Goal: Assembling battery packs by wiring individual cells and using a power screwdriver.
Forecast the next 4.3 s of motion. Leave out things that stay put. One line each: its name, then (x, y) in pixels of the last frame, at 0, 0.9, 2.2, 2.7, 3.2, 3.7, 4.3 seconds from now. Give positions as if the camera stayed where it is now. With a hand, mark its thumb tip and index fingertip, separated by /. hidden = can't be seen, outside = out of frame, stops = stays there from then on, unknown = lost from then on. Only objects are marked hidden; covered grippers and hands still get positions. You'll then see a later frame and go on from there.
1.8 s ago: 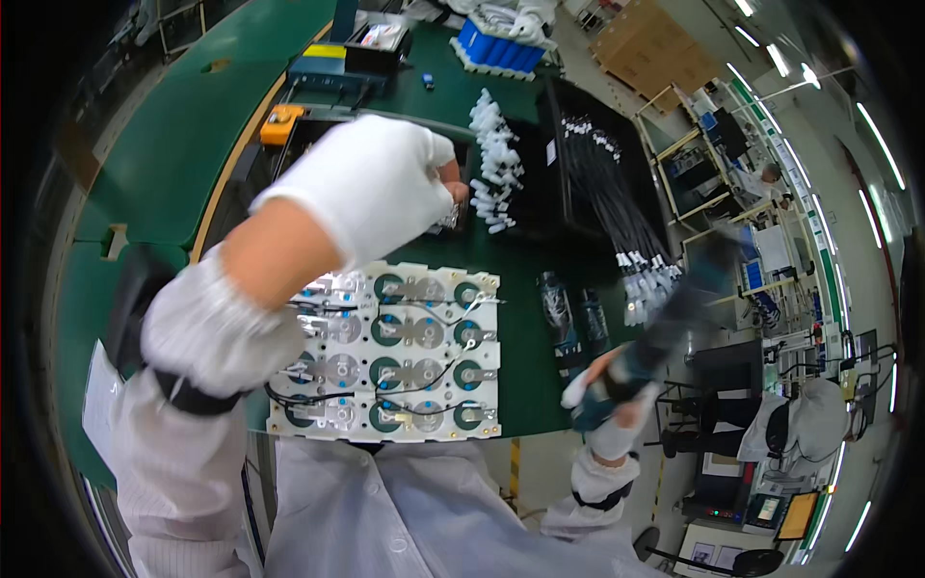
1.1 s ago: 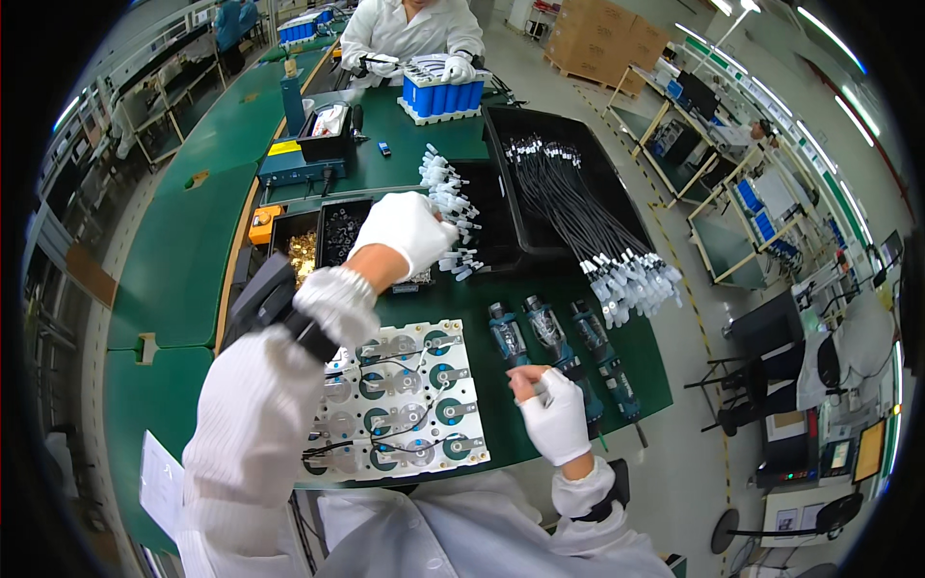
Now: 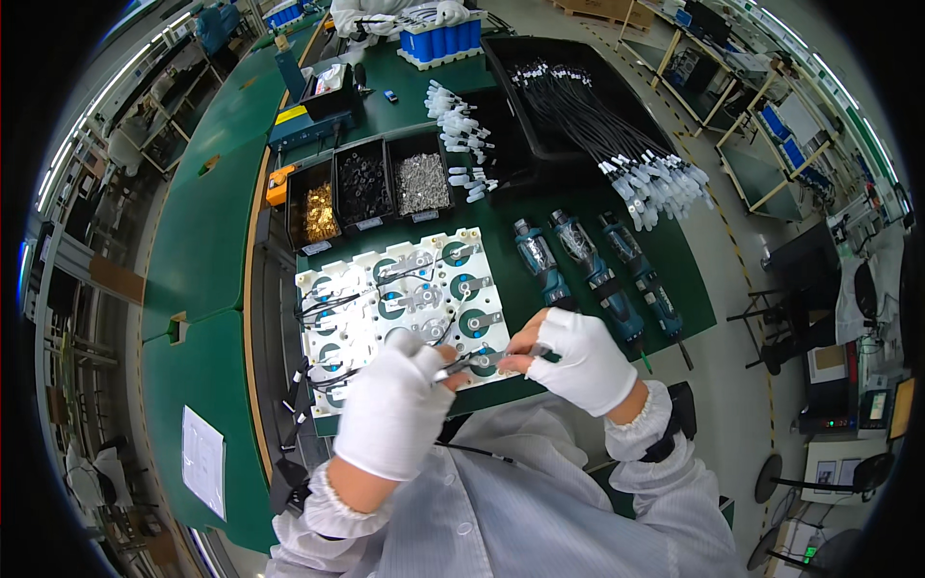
black cable with ring terminals: (455, 447) (437, 429) (460, 417) (467, 422) (455, 423) (390, 390) (389, 391)
left hand: (456, 379)/(448, 363) (462, 374)/(448, 372) (446, 386)/(453, 371) (459, 378)/(467, 372) (447, 370)/(449, 368) (297, 399)/(284, 416) (262, 383)/(266, 416)
right hand: (509, 361)/(520, 349) (514, 369)/(502, 362) (518, 357)/(494, 355) (531, 353)/(507, 361) (535, 355)/(504, 359) (522, 358)/(518, 354) (520, 370)/(517, 365)

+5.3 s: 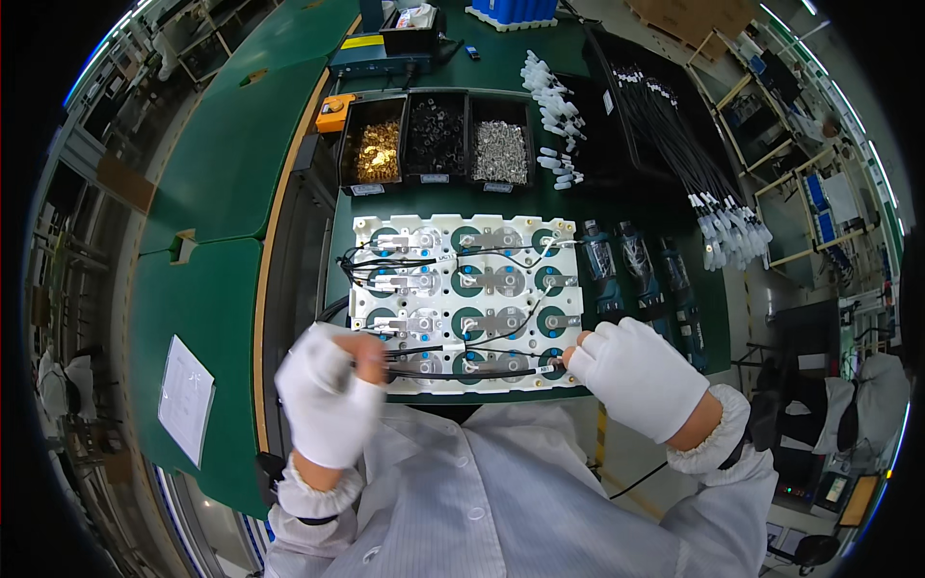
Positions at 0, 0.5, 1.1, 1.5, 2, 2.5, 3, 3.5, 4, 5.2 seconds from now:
black cable with ring terminals: (441, 376) (385, 375) (385, 371) (385, 373) (394, 353) (389, 370) (378, 371) (483, 376) stops
black cable with ring terminals: hidden hidden hidden hidden hidden hidden hidden (610, 300) (444, 401) (485, 425)
left hand: (374, 347)/(369, 358) (522, 393)/(509, 387) (534, 379)/(517, 369) (537, 365)/(520, 360) (541, 370)/(527, 363) (539, 367)/(530, 360) (538, 368)/(524, 357) (574, 291)/(599, 340) (316, 221)/(338, 295) (330, 311)/(376, 404)
right hand: (588, 372)/(581, 361) (588, 376)/(579, 364) (589, 375)/(586, 366) (586, 373)/(579, 365) (610, 445)/(614, 442) (735, 473)/(727, 447) (734, 204)/(737, 202) (534, 475)/(521, 466) (529, 452)/(556, 434) (494, 435)/(509, 416)

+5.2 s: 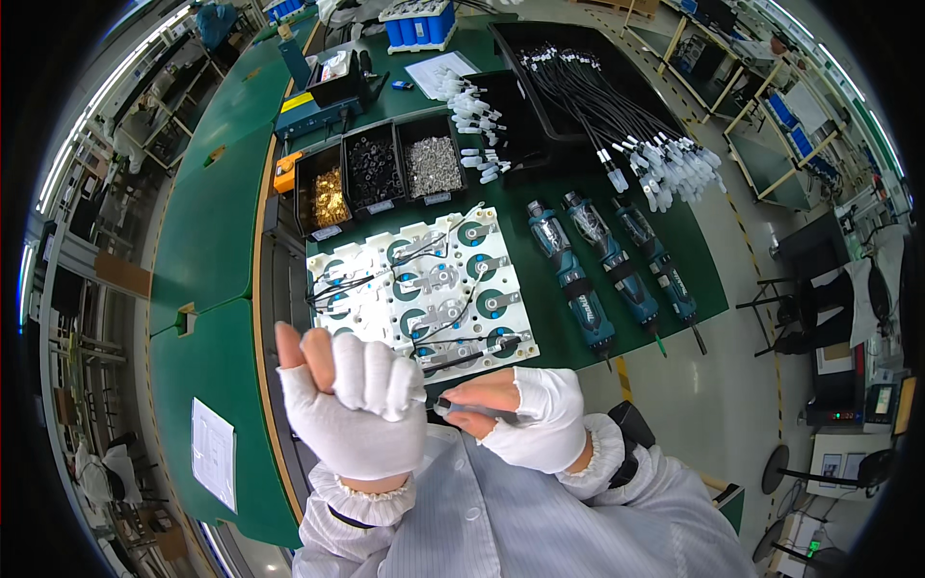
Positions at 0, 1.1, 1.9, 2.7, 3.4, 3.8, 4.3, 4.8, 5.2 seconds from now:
black cable with ring terminals: (431, 406) (446, 390) (385, 444) (448, 286) (446, 297) (449, 296) (450, 294) (447, 274) (463, 293)
left hand: (282, 331)/(327, 398) (304, 341)/(358, 407) (438, 336)/(422, 320) (468, 289)/(466, 305) (465, 301)/(465, 317) (474, 299)/(465, 322) (474, 296)/(467, 321) (463, 280)/(460, 290) (437, 301)/(444, 293)
right hand: (453, 418)/(456, 395) (449, 410)/(452, 390) (515, 326)/(522, 301) (514, 313)/(509, 302) (509, 298)/(502, 285) (503, 291)/(498, 278) (502, 289)/(496, 278) (504, 291)/(499, 274) (529, 299)/(512, 287)

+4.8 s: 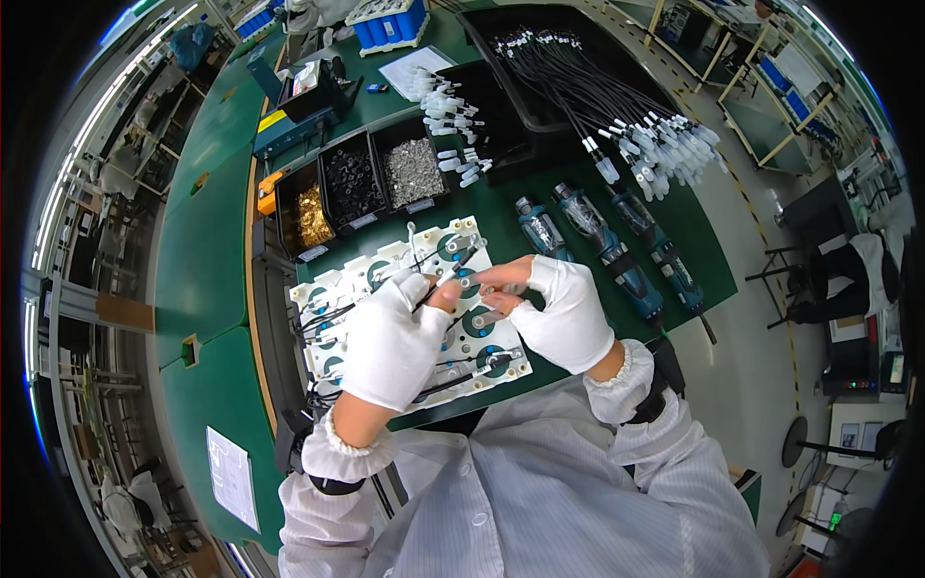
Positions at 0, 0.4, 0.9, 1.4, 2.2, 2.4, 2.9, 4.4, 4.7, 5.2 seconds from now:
teal power screwdriver with black band: (546, 240) (546, 240) (546, 240) (546, 240) (546, 240) (546, 240) (554, 268) (529, 276) (598, 344) (611, 376)
black cable with ring terminals: (431, 292) (447, 312) (447, 318) (471, 319) (376, 356) (358, 362) (373, 363) (377, 357) stops
left hand: (447, 297)/(447, 307) (422, 322)/(429, 314) (437, 327)/(440, 321) (445, 331)/(456, 331) (289, 352)/(285, 348) (458, 344)/(463, 327) (485, 334)/(480, 322) (499, 334)/(492, 328) (502, 362)/(505, 355) (507, 362)/(508, 359)
right hand: (492, 305)/(484, 289) (519, 312)/(497, 303) (518, 306)/(496, 304) (512, 320)/(514, 316) (509, 320)/(513, 315) (509, 326)/(518, 306) (573, 318)/(596, 288) (572, 349)/(517, 277) (627, 430)/(553, 325) (649, 464)/(555, 360)

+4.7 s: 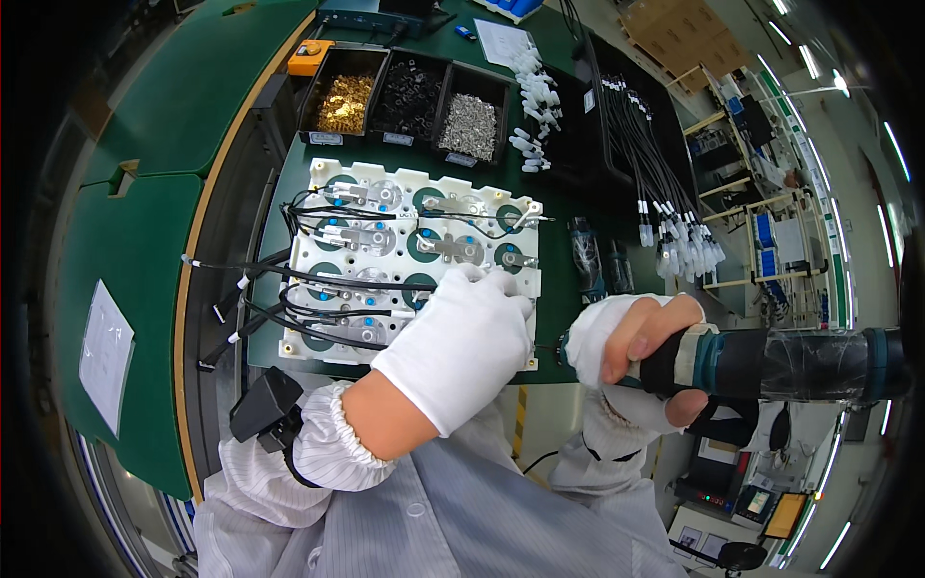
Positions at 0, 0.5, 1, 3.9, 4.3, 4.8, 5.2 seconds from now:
teal power screwdriver with black band: (730, 363) (727, 385) (706, 382) (652, 255) stops
black cable with ring terminals: hidden hidden hidden hidden (403, 316) (347, 355) (359, 376)
left hand: (500, 349)/(503, 343) (504, 351)/(501, 348) (502, 352)/(501, 351) (262, 539)/(301, 515) (431, 326)/(430, 325) (470, 252)/(462, 201) (486, 236)/(479, 217)
right hand: (695, 431)/(642, 339) (688, 462)/(646, 367) (671, 450)/(617, 361) (433, 393)/(429, 381) (383, 487)/(379, 470) (398, 467)/(402, 454) (541, 308)/(541, 298)

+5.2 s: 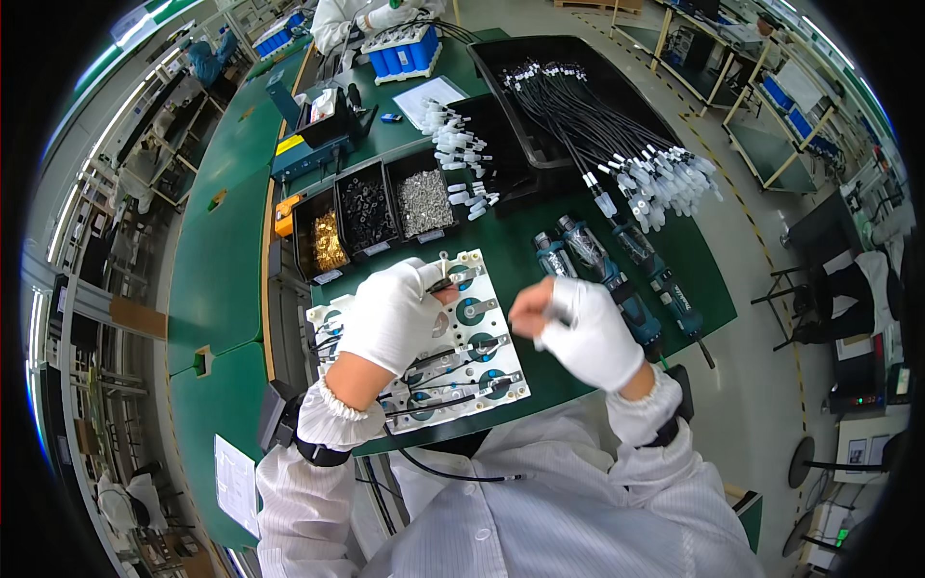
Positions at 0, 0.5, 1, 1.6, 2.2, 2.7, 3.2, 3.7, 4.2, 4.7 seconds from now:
black cable with ring terminals: (396, 442) (386, 428) (386, 427) (391, 436) (375, 406) (352, 393) (398, 460) (415, 455) (413, 460) (405, 458)
left hand: (452, 297)/(441, 284) (467, 311)/(451, 306) (468, 304)/(447, 311) (465, 304)/(442, 308) (382, 257)/(384, 256) (327, 233)/(325, 241) (441, 329)/(447, 323) (447, 332)/(448, 324) (437, 327)/(447, 314) (454, 315)/(463, 312)
right hand: (515, 336)/(512, 328) (475, 284)/(471, 276) (472, 285)/(467, 286) (478, 280)/(472, 278) (493, 319)/(484, 312) (488, 300)/(481, 291) (485, 286)/(485, 279) (486, 304)/(485, 293) (502, 307)/(480, 301) (507, 296)/(498, 296)

